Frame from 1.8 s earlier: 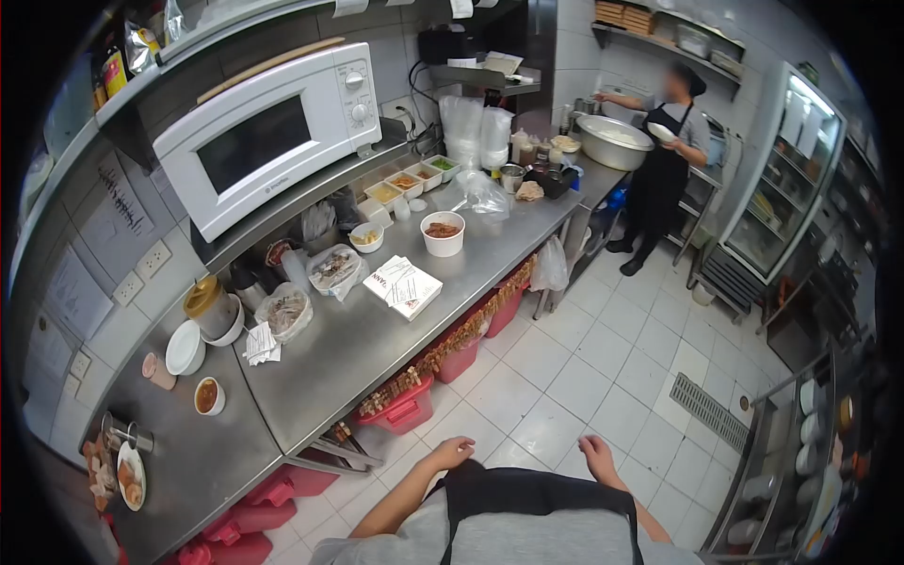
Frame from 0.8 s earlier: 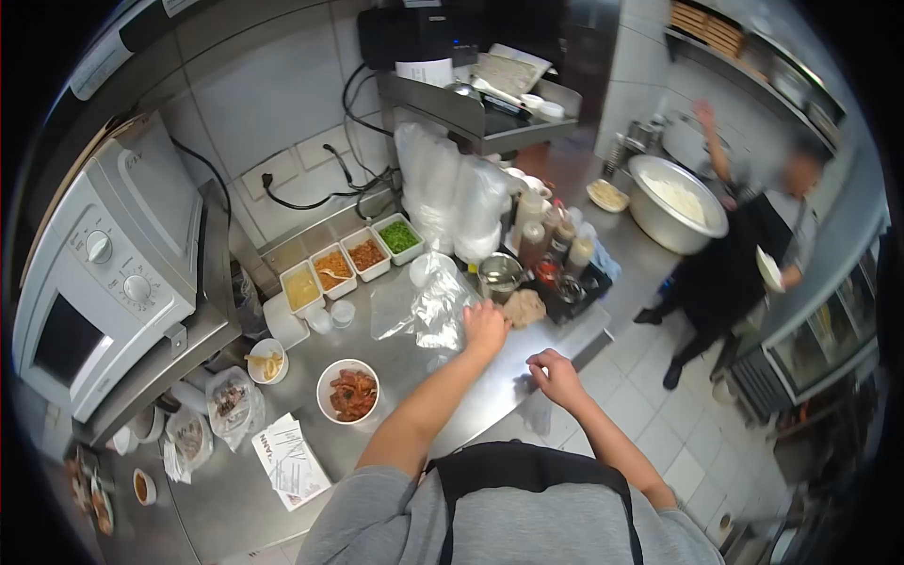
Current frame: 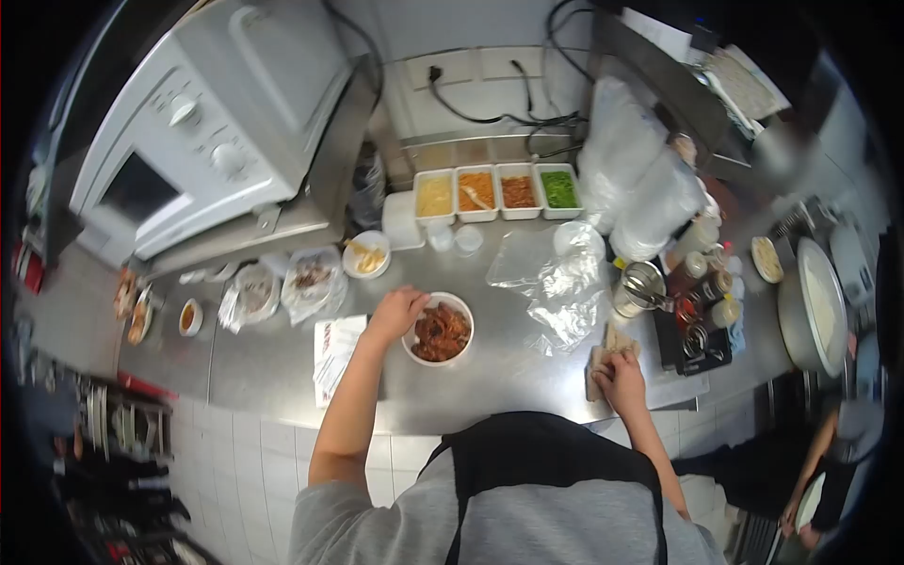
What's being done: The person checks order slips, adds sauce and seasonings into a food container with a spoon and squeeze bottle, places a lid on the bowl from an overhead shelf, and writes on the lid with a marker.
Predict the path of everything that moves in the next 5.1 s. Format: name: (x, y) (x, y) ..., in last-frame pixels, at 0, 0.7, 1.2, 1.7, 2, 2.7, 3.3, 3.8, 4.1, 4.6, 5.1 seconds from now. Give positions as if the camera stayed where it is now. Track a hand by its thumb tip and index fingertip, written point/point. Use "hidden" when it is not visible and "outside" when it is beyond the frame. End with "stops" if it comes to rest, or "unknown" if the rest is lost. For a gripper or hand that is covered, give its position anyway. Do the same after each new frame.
white paper bowl of meat: (438, 331) (518, 403) (510, 403) (508, 386) (498, 372) (606, 346) (656, 343) (658, 342) (625, 332) (431, 340) (429, 338)
brown wiping cloth: (610, 363) (572, 352) (563, 355) (573, 407) (586, 369) (598, 372) stops
small metal spoon: hidden hidden hidden hidden hidden hidden (724, 335) (694, 327) (720, 333) hidden hidden
left hand: (426, 299)/(422, 302) (522, 364)/(517, 366) (512, 362)/(507, 364) (495, 353)/(491, 356) (472, 343)/(471, 347) (582, 312)/(573, 321) (644, 310)/(633, 318) (643, 307)/(634, 313) (597, 300)/(589, 307) (398, 333)/(405, 346) (52, 244)/(75, 185)
right hand: (598, 373)/(608, 370) (535, 371)/(540, 366) (533, 374)/(538, 368) (597, 375)/(604, 383) (592, 372)/(606, 352) (706, 313)/(709, 312) (731, 339)/(732, 331) (721, 349)/(721, 342) (738, 327)/(740, 327) (731, 235)/(735, 217) unknown

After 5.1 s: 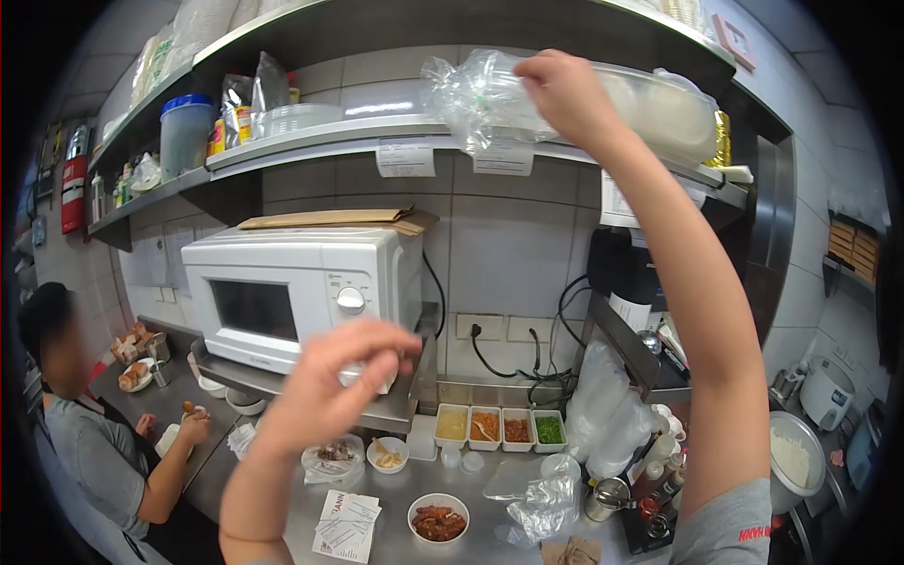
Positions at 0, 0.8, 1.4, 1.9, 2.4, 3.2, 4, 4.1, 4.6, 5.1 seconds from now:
clear plastic bag of lids: (490, 99) (465, 92) (442, 88) hidden hidden (464, 92) (441, 90) stops
translucent plastic storage bin: (655, 116) (619, 101) (626, 114) hidden hidden (646, 98) (697, 108) (699, 110) (696, 110) (692, 109)
left hand: (394, 359)/(416, 349) (462, 141)/(449, 109) (462, 141)/(448, 109) unknown
right hand: (527, 77)/(519, 69) (638, 63)/(636, 58) (471, 82)/(488, 78) unknown

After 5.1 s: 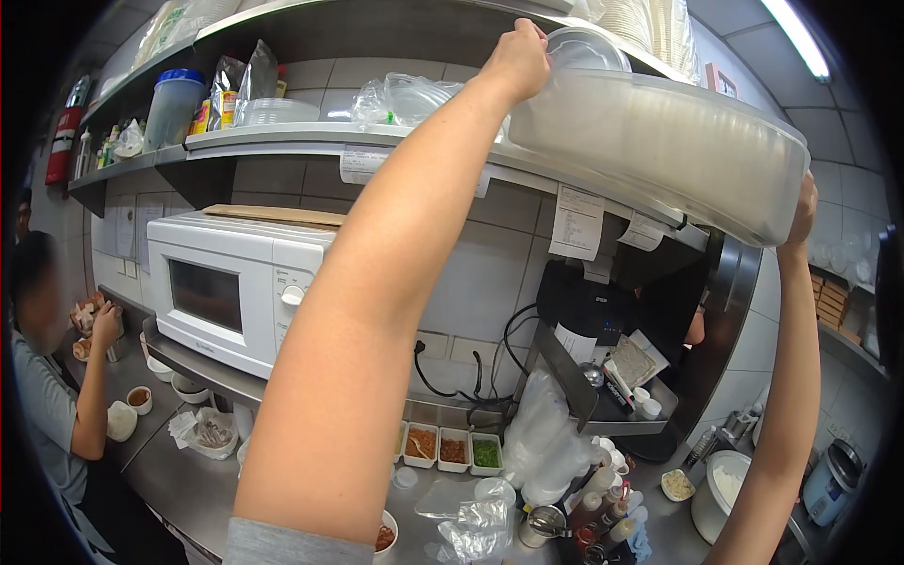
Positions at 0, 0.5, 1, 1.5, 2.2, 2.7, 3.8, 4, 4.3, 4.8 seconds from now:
translucent plastic storage bin: (660, 148) (662, 146) (639, 140) (582, 135) hidden hidden (598, 149) stops
clear round plastic lid: (586, 59) (582, 50) (493, 43) (327, 466) (370, 526) (371, 528) (378, 541) (384, 553) (389, 557) (392, 562)
left hand: (545, 44)/(536, 43) (535, 59)/(530, 48) (449, 51)/(451, 52) (304, 439)/(317, 437) (351, 508)/(351, 503) (355, 508)/(353, 508) (366, 518)/(363, 521) (371, 530)/(367, 532) (376, 533)/(372, 534) (378, 537)/(376, 538)
right hand: (785, 167)/(779, 154) (798, 163)/(776, 152) (751, 96)/(741, 114) (639, 112)/(644, 102) (382, 510)/(380, 497) (386, 518)/(385, 502) (390, 522)/(386, 522) (391, 530)/(389, 531) (394, 533)/(396, 537) (400, 537)/(398, 539)

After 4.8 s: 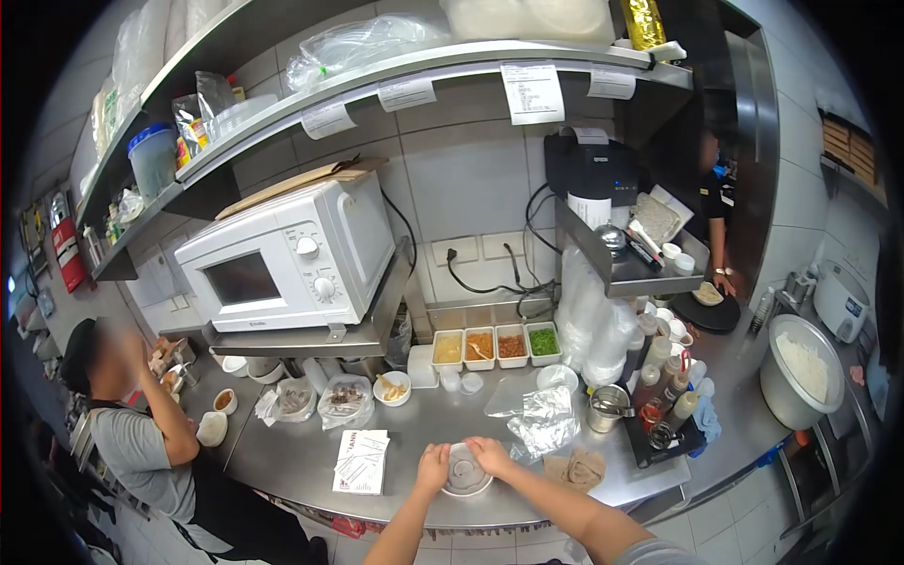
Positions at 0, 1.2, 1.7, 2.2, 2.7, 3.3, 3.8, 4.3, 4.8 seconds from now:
clear round plastic lid: (465, 469) (464, 463) (451, 432) stops
white printed order slip: hidden hidden hidden hidden (519, 248) (482, 101) (467, 98) (463, 87) (463, 87)
short white order slip: hidden hidden hidden hidden hidden (466, 149) (441, 125) (376, 258) (385, 365)
curled white order slip: hidden hidden hidden hidden hidden hidden hidden (441, 264) (426, 371)
small printed order ticket: (407, 95) (407, 95) (407, 95) (407, 95) (407, 95) (407, 95) (378, 101) stops
left hand: (447, 446)/(448, 447) (444, 445)/(444, 445) (419, 431)/(409, 427) (408, 419)/(397, 410) (441, 272)/(508, 264) (436, 174)/(438, 164) (387, 145)/(388, 144) (373, 278)/(375, 271) (391, 384)/(389, 375)
right hand: (467, 441)/(467, 444) (468, 454)/(475, 433) (597, 221)/(591, 212) (593, 129)/(601, 111) (541, 247)/(517, 242) (526, 130)/(503, 94) (485, 117)/(474, 89) (495, 114)/(483, 92) (553, 89)/(532, 61)

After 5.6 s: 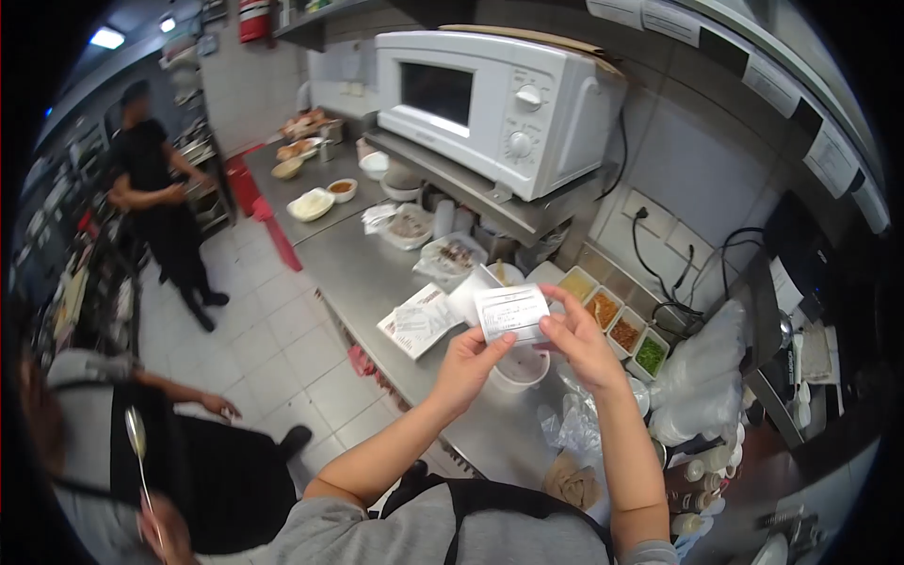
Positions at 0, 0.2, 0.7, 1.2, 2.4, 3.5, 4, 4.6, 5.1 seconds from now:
short white order slip: (511, 314) (487, 373) (267, 509) outside hidden hidden hidden hidden hidden
curled white order slip: (476, 292) (483, 338) outside hidden hidden hidden (86, 499) (95, 417) (107, 316)
left hand: (507, 337)/(516, 326) (468, 389)/(488, 381) (248, 512)/(260, 478) unknown
right hand: (543, 319)/(541, 290) (509, 366)/(507, 323) (358, 555)/(322, 536) unknown

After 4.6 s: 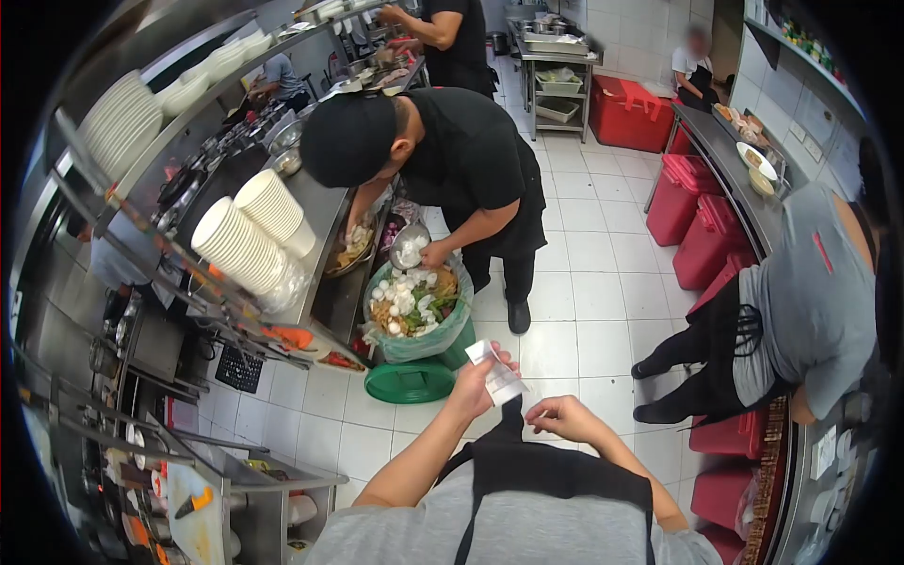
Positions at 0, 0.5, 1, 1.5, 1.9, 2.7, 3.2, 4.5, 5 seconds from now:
curled white order slip: (496, 373) (564, 205) (562, 100) (514, 60) (501, 34) (348, 17) (334, 38) (338, 27) (335, 26)
left hand: (493, 357)/(500, 349) (571, 207)/(568, 193) (567, 109)/(570, 104) (526, 69)/(525, 66) (506, 41)/(507, 41) (351, 26)/(346, 27) (334, 44)/(326, 38) (334, 34)/(328, 28) (342, 37)/(328, 34)
right hand: (536, 422)/(529, 416) (630, 287)/(631, 282) (650, 201)/(648, 198) (617, 142)/(615, 143) (601, 112)/(599, 114) (527, 82)/(525, 83) (520, 82)/(521, 83) (526, 88)/(529, 90) (526, 88)/(525, 90)

